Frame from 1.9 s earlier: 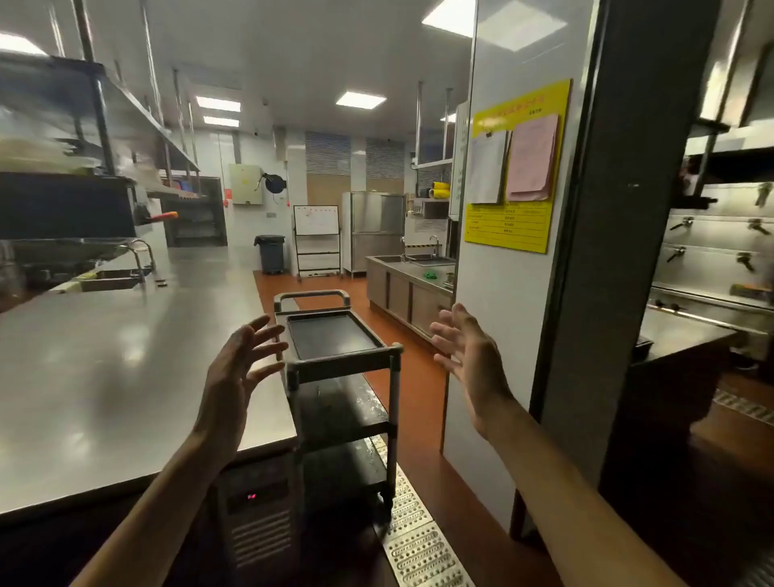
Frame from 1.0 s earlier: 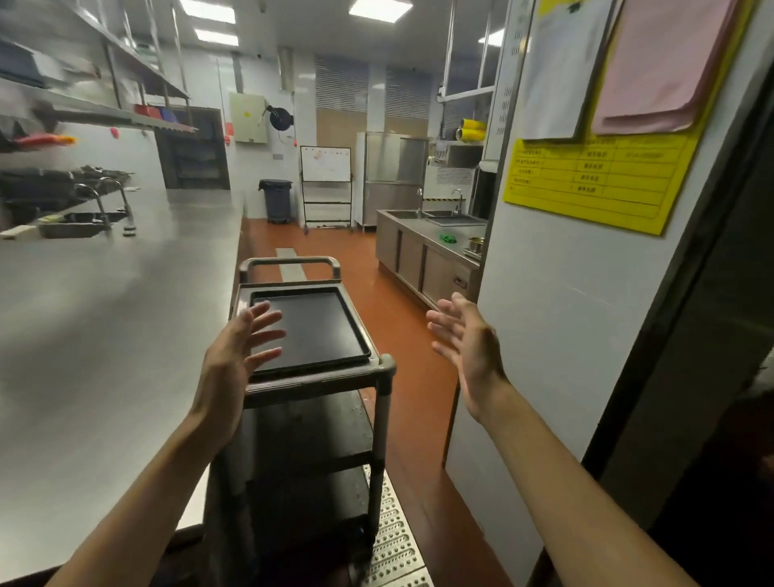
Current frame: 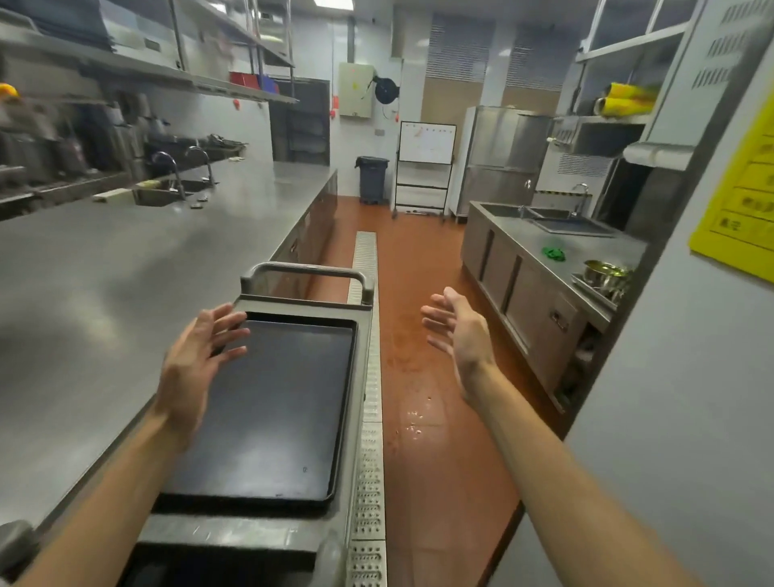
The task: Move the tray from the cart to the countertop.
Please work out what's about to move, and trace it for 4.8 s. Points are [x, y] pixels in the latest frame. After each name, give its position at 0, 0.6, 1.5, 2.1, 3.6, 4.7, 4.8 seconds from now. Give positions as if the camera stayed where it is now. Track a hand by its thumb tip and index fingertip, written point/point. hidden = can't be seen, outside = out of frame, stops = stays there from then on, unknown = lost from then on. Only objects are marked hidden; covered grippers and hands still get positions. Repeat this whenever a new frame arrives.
black baking tray: [266, 405] [266, 405] [266, 405] [266, 405] [274, 376] [308, 210] [306, 209]
left hand: [211, 312]/[237, 307] [304, 235]/[299, 242] [254, 223]/[238, 235] [288, 296]/[281, 297] [340, 400]/[323, 375] [341, 208]/[336, 209] [333, 210]/[330, 209]
right hand: [447, 289]/[426, 298] [409, 217]/[397, 226] [310, 198]/[304, 205] [301, 244]/[298, 253] [350, 332]/[328, 327] [361, 208]/[359, 206] [357, 205]/[355, 205]

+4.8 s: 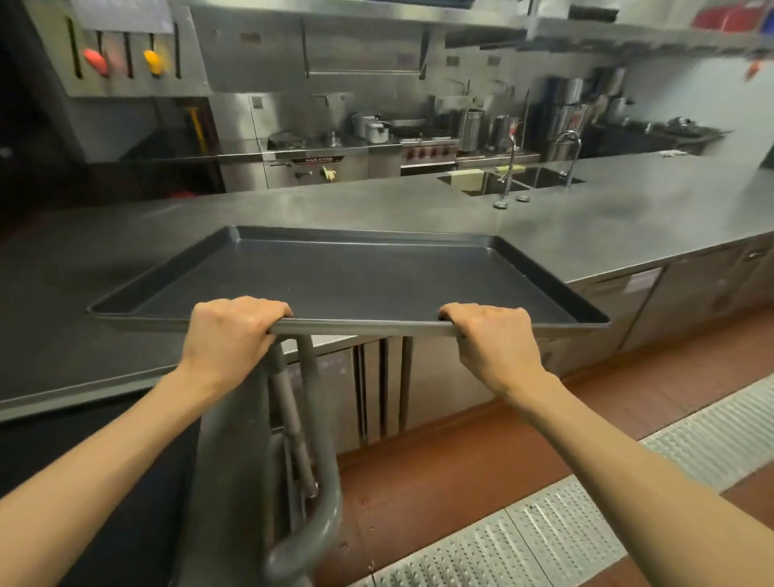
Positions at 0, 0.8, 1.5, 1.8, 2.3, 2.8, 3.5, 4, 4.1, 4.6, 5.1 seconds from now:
black baking tray: [357, 280] [444, 234] [407, 252] [403, 254] [396, 281] [339, 294] stops
left hand: [273, 325]/[282, 317] [400, 268]/[404, 263] [378, 282]/[382, 272] [382, 280]/[383, 266] [382, 326]/[382, 309] [386, 247]/[383, 249] [276, 302]/[279, 301] unknown
right hand: [474, 336]/[455, 332] [497, 253]/[489, 250] [463, 264]/[452, 260] [460, 270]/[449, 264] [454, 294]/[436, 285] [418, 240]/[419, 249] [360, 257]/[357, 270] [48, 464]/[24, 498] outside outside outside

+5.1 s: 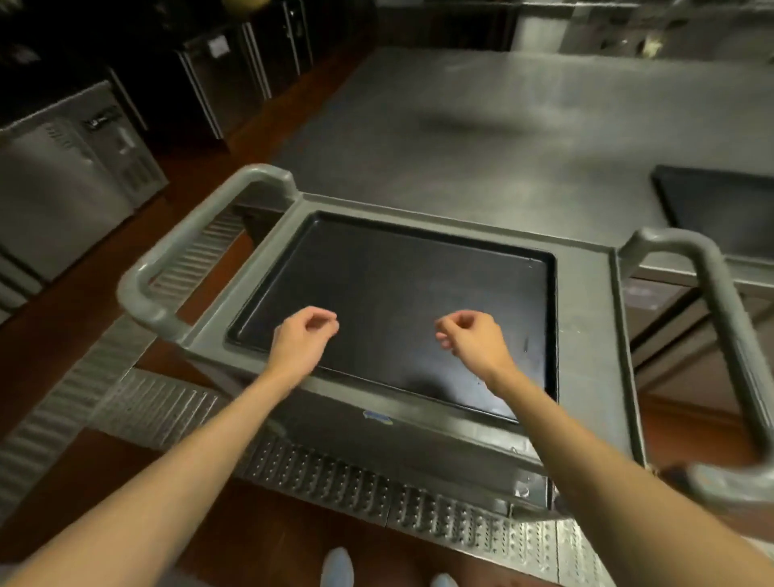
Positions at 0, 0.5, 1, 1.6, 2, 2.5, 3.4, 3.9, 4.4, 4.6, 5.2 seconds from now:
black baking tray: [405, 309] [403, 305] [403, 295] [470, 258] [707, 205] outside outside outside outside outside outside
left hand: [336, 323]/[339, 320] [330, 378]/[330, 358] [275, 324]/[319, 302] [363, 258]/[392, 255] [578, 217]/[607, 216] outside outside outside [773, 222]/outside [765, 249]/outside [762, 270]/[763, 246]
right hand: [441, 323]/[437, 333] [443, 395]/[437, 385] [434, 390]/[445, 372] [586, 363]/[562, 334] outside outside outside outside outside outside outside

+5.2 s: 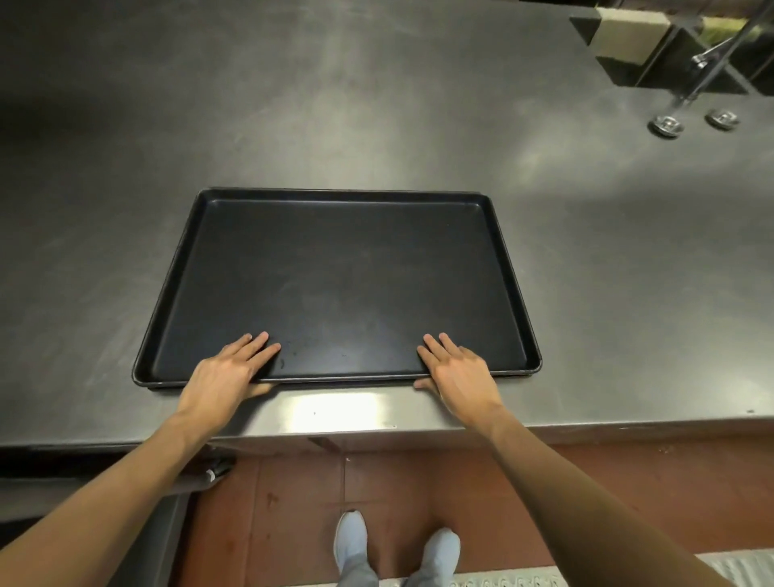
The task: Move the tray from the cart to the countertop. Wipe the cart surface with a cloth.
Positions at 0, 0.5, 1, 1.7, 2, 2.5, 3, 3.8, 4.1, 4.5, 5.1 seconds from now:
black baking tray: [342, 286] [226, 351] stops
left hand: [261, 402]/[271, 355] [276, 355]/[275, 347] [181, 326]/[204, 312] unknown
right hand: [422, 403]/[434, 368] [406, 364]/[422, 350] [373, 309]/[365, 318] unknown

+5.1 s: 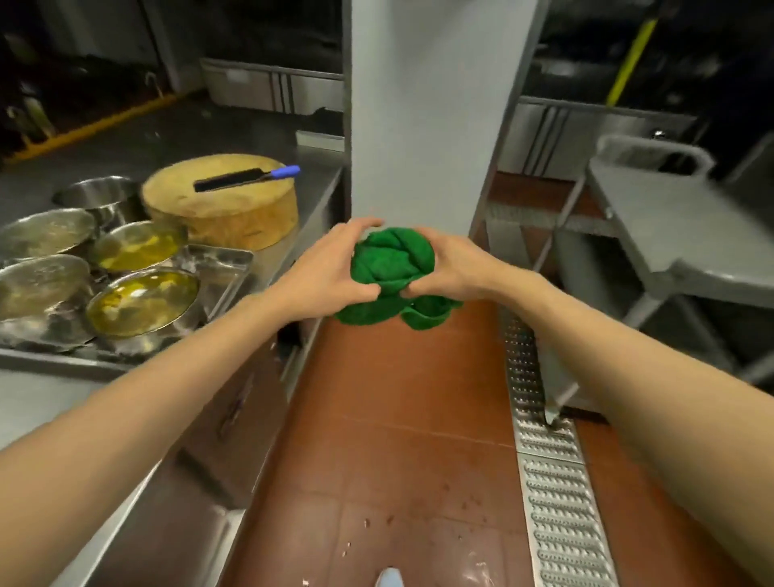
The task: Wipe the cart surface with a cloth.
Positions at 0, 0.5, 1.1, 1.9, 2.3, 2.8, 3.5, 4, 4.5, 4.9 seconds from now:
green cloth: [392, 276] [645, 200] [692, 200] [653, 268] [662, 267] [687, 275] [771, 295] outside outside [731, 268]
left hand: [382, 290]/[384, 224] [648, 189]/[670, 152] [689, 181]/[713, 160] [653, 245]/[684, 243] [666, 243]/[700, 240] [691, 252]/[729, 249] [769, 270]/outside outside outside [726, 243]/[740, 247]
right hand: [403, 293]/[398, 237] [664, 202]/[682, 163] [701, 191]/[722, 175] [655, 257]/[687, 256] [652, 259]/[689, 255] [685, 263]/[716, 265] [772, 278]/outside outside outside [731, 247]/[752, 251]

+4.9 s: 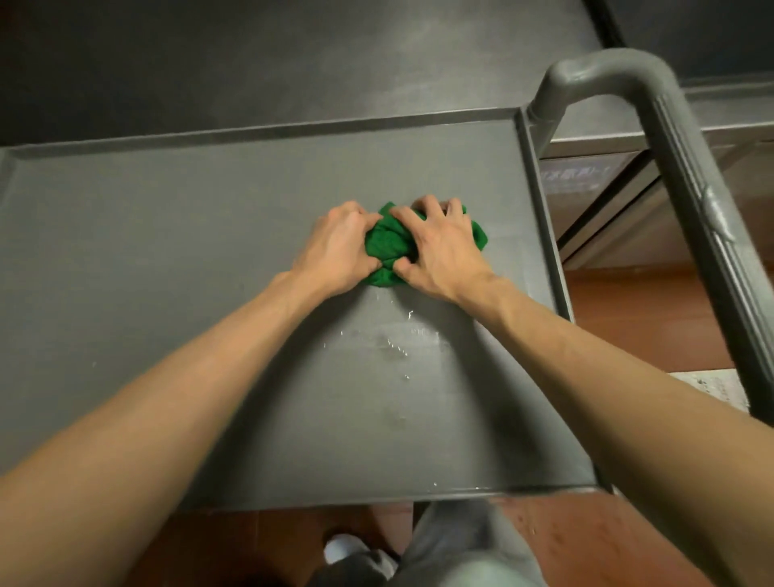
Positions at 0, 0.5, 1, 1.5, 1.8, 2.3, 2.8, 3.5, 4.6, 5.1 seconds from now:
green cloth: [394, 244] [384, 428] [346, 440] [326, 248] [311, 178] [302, 159] [418, 339] [380, 455] [103, 451] [224, 277]
left hand: [375, 260]/[379, 233] [359, 454]/[369, 400] [313, 451]/[331, 403] [293, 260]/[309, 217] [281, 190]/[295, 149] [273, 167]/[281, 139] [382, 331]/[405, 312] [344, 444]/[366, 415] [64, 499]/[78, 421] [203, 295]/[204, 252]
right hand: [399, 263]/[396, 218] [392, 460]/[390, 391] [348, 460]/[349, 393] [336, 262]/[334, 213] [320, 192]/[316, 145] [310, 171]/[309, 130] [410, 355]/[435, 306] [369, 474]/[397, 420] [105, 473]/[99, 419] [239, 283]/[232, 241]

